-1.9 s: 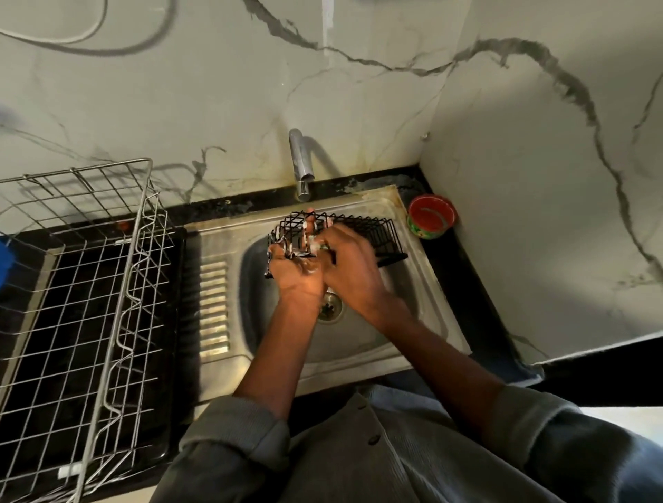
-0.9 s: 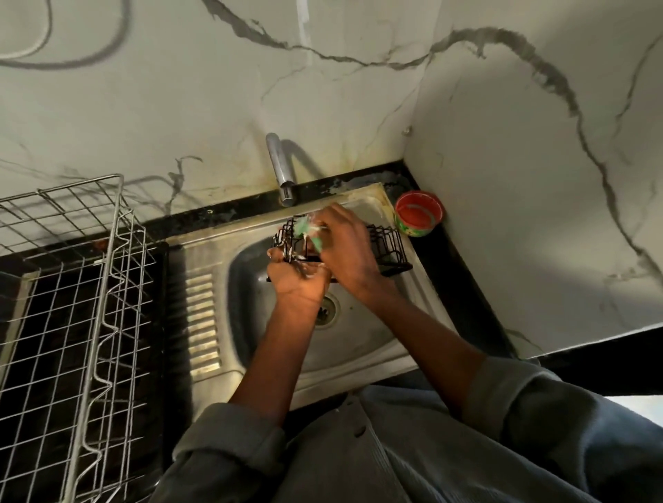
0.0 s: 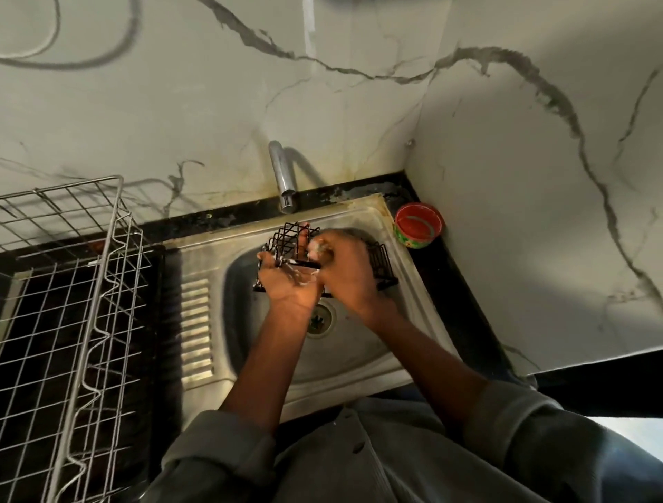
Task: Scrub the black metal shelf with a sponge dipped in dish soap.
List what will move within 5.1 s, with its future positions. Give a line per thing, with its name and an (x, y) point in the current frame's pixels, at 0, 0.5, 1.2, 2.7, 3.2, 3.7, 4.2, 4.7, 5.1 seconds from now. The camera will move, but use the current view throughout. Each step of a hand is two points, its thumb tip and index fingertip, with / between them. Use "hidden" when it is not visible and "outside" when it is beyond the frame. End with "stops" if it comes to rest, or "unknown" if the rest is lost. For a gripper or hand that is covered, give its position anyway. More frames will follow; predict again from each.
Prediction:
black wire shelf: (325, 261) (314, 261) (306, 261) (327, 263) (339, 253) (346, 246) (331, 250) (338, 252) (343, 248)
green sponge: (319, 249) (300, 261) (306, 240) (322, 225) (296, 264) (315, 256) (348, 239) (344, 213) (336, 226)
left hand: (272, 251)/(299, 234) (265, 254)/(293, 233) (259, 234)/(306, 229) (277, 223)/(318, 222) (279, 245)/(297, 237) (286, 241)/(302, 234) (293, 227)/(310, 220) (301, 224)/(321, 218) (302, 222)/(324, 216)
right hand: (319, 262)/(311, 248) (301, 272)/(301, 258) (313, 250)/(301, 237) (334, 240)/(323, 217) (302, 272)/(291, 263) (324, 262)/(311, 250) (361, 240)/(342, 230) (341, 221)/(346, 201) (350, 241)/(339, 219)

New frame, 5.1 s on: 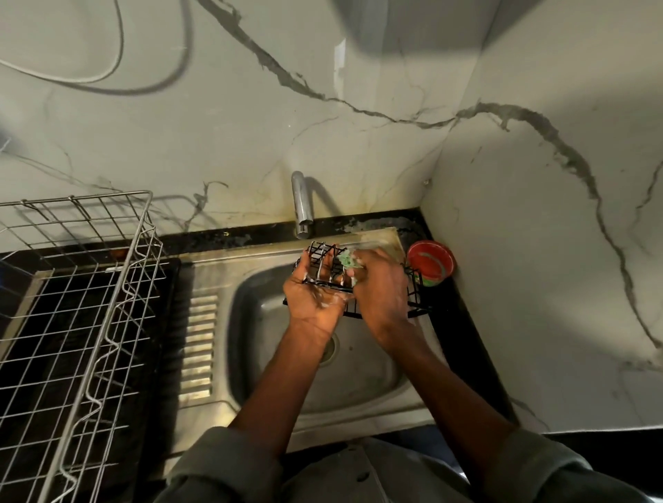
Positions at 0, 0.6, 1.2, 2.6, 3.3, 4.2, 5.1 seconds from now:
green sponge: (349, 259) (374, 261) (405, 270) (390, 265) (367, 283) (371, 270) (377, 269)
left hand: (317, 253)/(339, 250) (310, 251)/(337, 246) (321, 254)/(328, 248) (312, 254)/(322, 248) (309, 258)/(317, 251) (307, 261)/(316, 251) (307, 243)/(317, 243)
right hand: (362, 275)/(353, 253) (376, 269)/(380, 252) (413, 277)/(408, 272) (393, 278)/(390, 260) (373, 297)/(362, 278) (375, 283)/(370, 263) (365, 265)/(371, 261)

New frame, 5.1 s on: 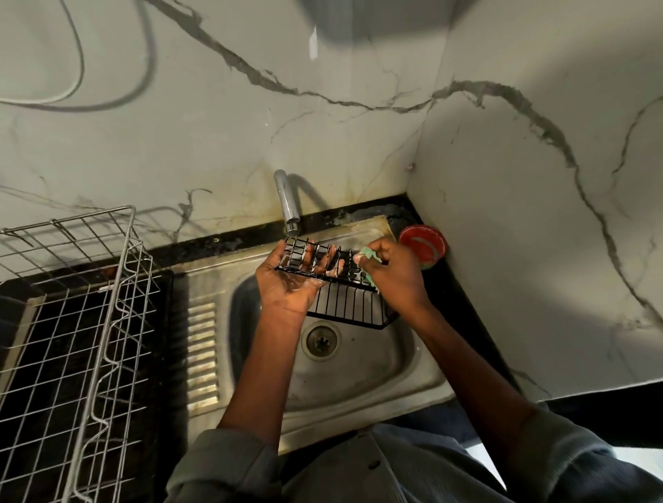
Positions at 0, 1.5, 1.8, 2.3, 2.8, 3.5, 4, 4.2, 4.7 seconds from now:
black wire shelf: (338, 280) (337, 276) (344, 282) (340, 282) (328, 282) (328, 291) (337, 296) (334, 301) (327, 274)
green sponge: (368, 259) (325, 281) (324, 273) (334, 293) (324, 289) (329, 292) (376, 278) (370, 277) (365, 267)
left hand: (296, 241)/(307, 239) (313, 254)/(349, 261) (302, 247)/(343, 257) (297, 246)/(346, 251) (290, 242)/(334, 247) (316, 261)/(351, 256) (327, 252)/(332, 248) (329, 260)/(334, 249) (327, 251)/(341, 260)
right hand: (356, 257)/(362, 252) (339, 286)/(327, 283) (336, 280)/(317, 265) (338, 296)/(329, 293) (337, 293)/(319, 287) (331, 296)/(329, 292) (378, 276)/(375, 275) (370, 269)/(363, 266) (365, 261)/(354, 261)

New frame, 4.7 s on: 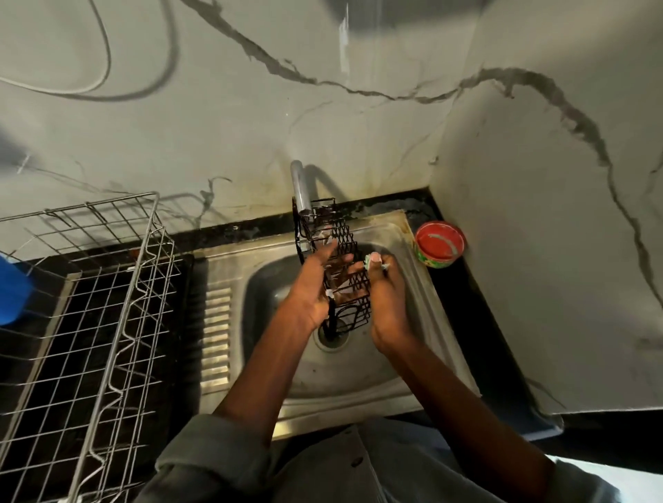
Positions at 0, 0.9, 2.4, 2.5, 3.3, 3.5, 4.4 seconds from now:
black wire shelf: (336, 268) (345, 289) (337, 291) (336, 292) (344, 287) stops
green sponge: (374, 262) (366, 273) (341, 281) (333, 296) (341, 280) (332, 270) (307, 292)
left hand: (337, 244)/(352, 254) (364, 264)/(365, 265) (303, 254)/(350, 261) (306, 255)/(350, 263) (313, 253)/(357, 261) (309, 250)/(350, 253) (303, 279)/(316, 275)
right hand: (374, 256)/(364, 256) (361, 268)/(367, 263) (357, 293)/(344, 268) (355, 317)/(337, 298) (355, 281)/(349, 274) (347, 279)/(337, 266) (323, 304)/(318, 295)

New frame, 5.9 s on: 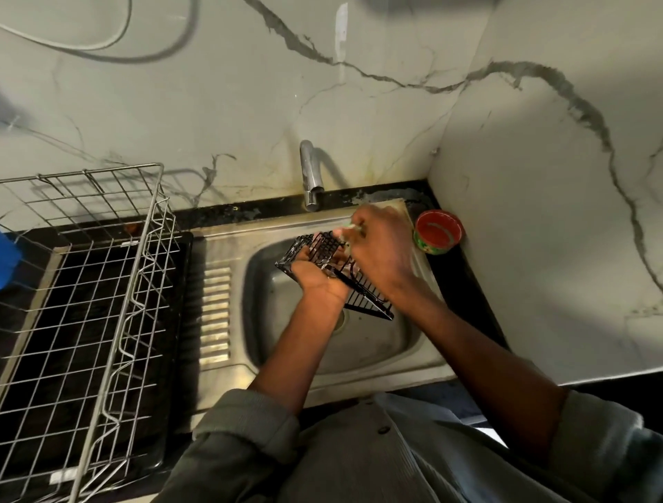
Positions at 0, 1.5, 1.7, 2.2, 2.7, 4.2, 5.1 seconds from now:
black wire shelf: (337, 274) (326, 265) (343, 272) (339, 281) (345, 275) (360, 259) (332, 264)
green sponge: (349, 231) (335, 267) (343, 228) (327, 250) (367, 232) (336, 223) (336, 273)
left hand: (313, 249)/(331, 238) (294, 268)/(306, 250) (307, 263)/(325, 246) (299, 255)/(326, 244) (304, 212)/(341, 231) (313, 212)/(369, 216) (278, 224)/(323, 216)
right hand: (340, 230)/(348, 229) (340, 284)/(331, 275) (355, 242)/(343, 215) (333, 256)/(325, 251) (366, 227)/(365, 227) (338, 222)/(333, 224) (353, 274)/(337, 265)

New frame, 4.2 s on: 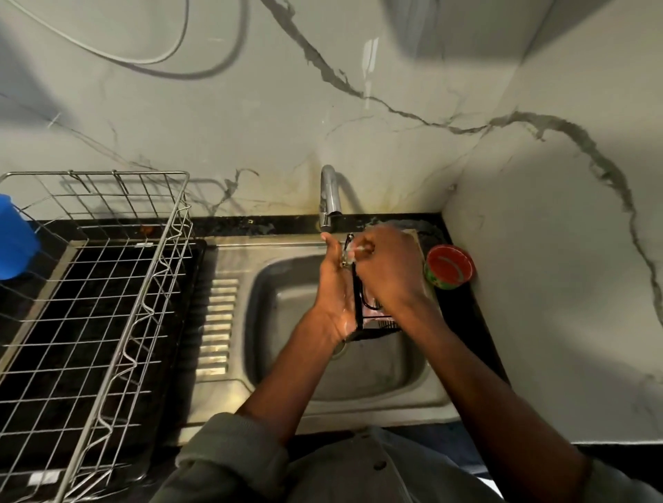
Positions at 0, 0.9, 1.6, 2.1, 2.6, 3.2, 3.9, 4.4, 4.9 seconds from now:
black wire shelf: (371, 288) (341, 289) (334, 287) (341, 295) (336, 300) (331, 305) (331, 308) (339, 308) (333, 306)
green sponge: (351, 250) (346, 300) (359, 314) (327, 286) (328, 310) (352, 288) (348, 288) (347, 282) (333, 278)
left hand: (330, 236)/(384, 246) (293, 243)/(338, 240) (274, 270)/(313, 249) (275, 281)/(304, 265) (273, 283)/(299, 276) (277, 273)/(309, 261) (289, 256)/(337, 257) (302, 256)/(349, 260) (316, 252)/(357, 264)
right hand: (354, 249)/(348, 250) (363, 302)/(348, 292) (370, 319)/(363, 312) (334, 301)/(329, 294) (341, 314)/(336, 311) (357, 295)/(360, 291) (363, 287)/(357, 271) (350, 285)/(344, 272) (345, 282)/(333, 286)

